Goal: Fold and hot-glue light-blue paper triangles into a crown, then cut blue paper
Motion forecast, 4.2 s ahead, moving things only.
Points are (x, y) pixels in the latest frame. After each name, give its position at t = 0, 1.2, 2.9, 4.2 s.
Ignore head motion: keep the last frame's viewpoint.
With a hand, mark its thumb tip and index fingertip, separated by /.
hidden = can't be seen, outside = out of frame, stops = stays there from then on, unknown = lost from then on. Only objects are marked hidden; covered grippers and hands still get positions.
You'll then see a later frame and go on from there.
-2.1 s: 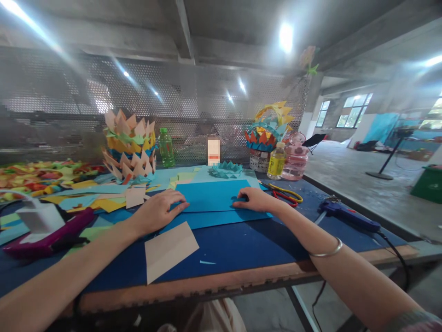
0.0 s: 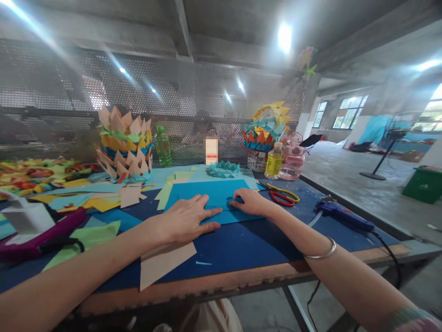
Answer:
right hand: (229, 203)/(234, 201) (236, 208)/(236, 200) (238, 190)/(234, 192) (233, 189)/(229, 191)

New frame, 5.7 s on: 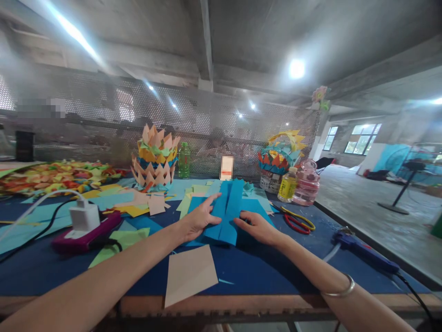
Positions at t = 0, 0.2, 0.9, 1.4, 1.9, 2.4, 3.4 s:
folded blue paper sheet: (227, 212) (229, 212) (216, 204) (208, 196) (185, 181) stops
red and yellow scissors: (294, 219) (294, 219) (294, 219) (279, 206) (214, 212) (210, 229) (213, 231)
left hand: (227, 220)/(221, 194) (229, 213)/(227, 201) (218, 201)/(213, 199) (207, 193)/(204, 192) (186, 180)/(181, 175) stops
right hand: (235, 218)/(245, 229) (236, 217)/(247, 224) (288, 208)/(286, 208) (276, 206)/(277, 199) (216, 197)/(207, 203) (215, 208)/(199, 222) (218, 207)/(200, 223)

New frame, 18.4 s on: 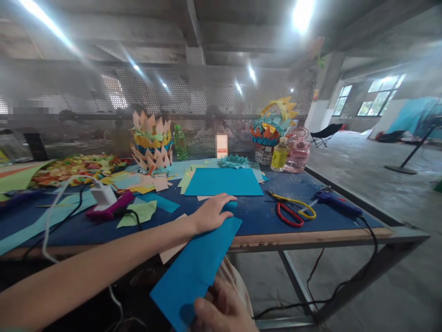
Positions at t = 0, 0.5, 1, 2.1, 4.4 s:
folded blue paper sheet: (197, 271) (210, 263) (223, 255) (203, 175) (216, 162)
narrow blue paper strip: (231, 205) (161, 172) (138, 185) stops
left hand: (235, 215)/(239, 202) (165, 150)/(163, 148) (193, 220)/(199, 210) (200, 155)/(198, 162) (214, 170)/(212, 169)

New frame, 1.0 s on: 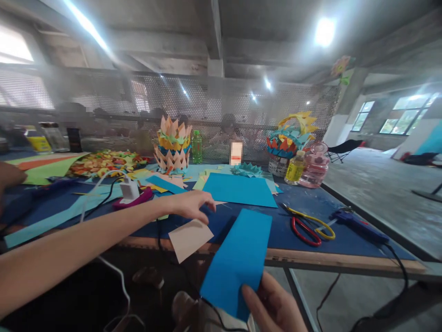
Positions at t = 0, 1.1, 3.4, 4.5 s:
folded blue paper sheet: (239, 261) (220, 179) (234, 168) (229, 170)
left hand: (208, 222)/(214, 213) (219, 160)/(216, 166) (232, 176)/(229, 175) (222, 172)/(226, 169)
right hand: (242, 285)/(233, 267) (226, 194)/(237, 194) (244, 182)/(246, 189) (256, 165)/(244, 173)

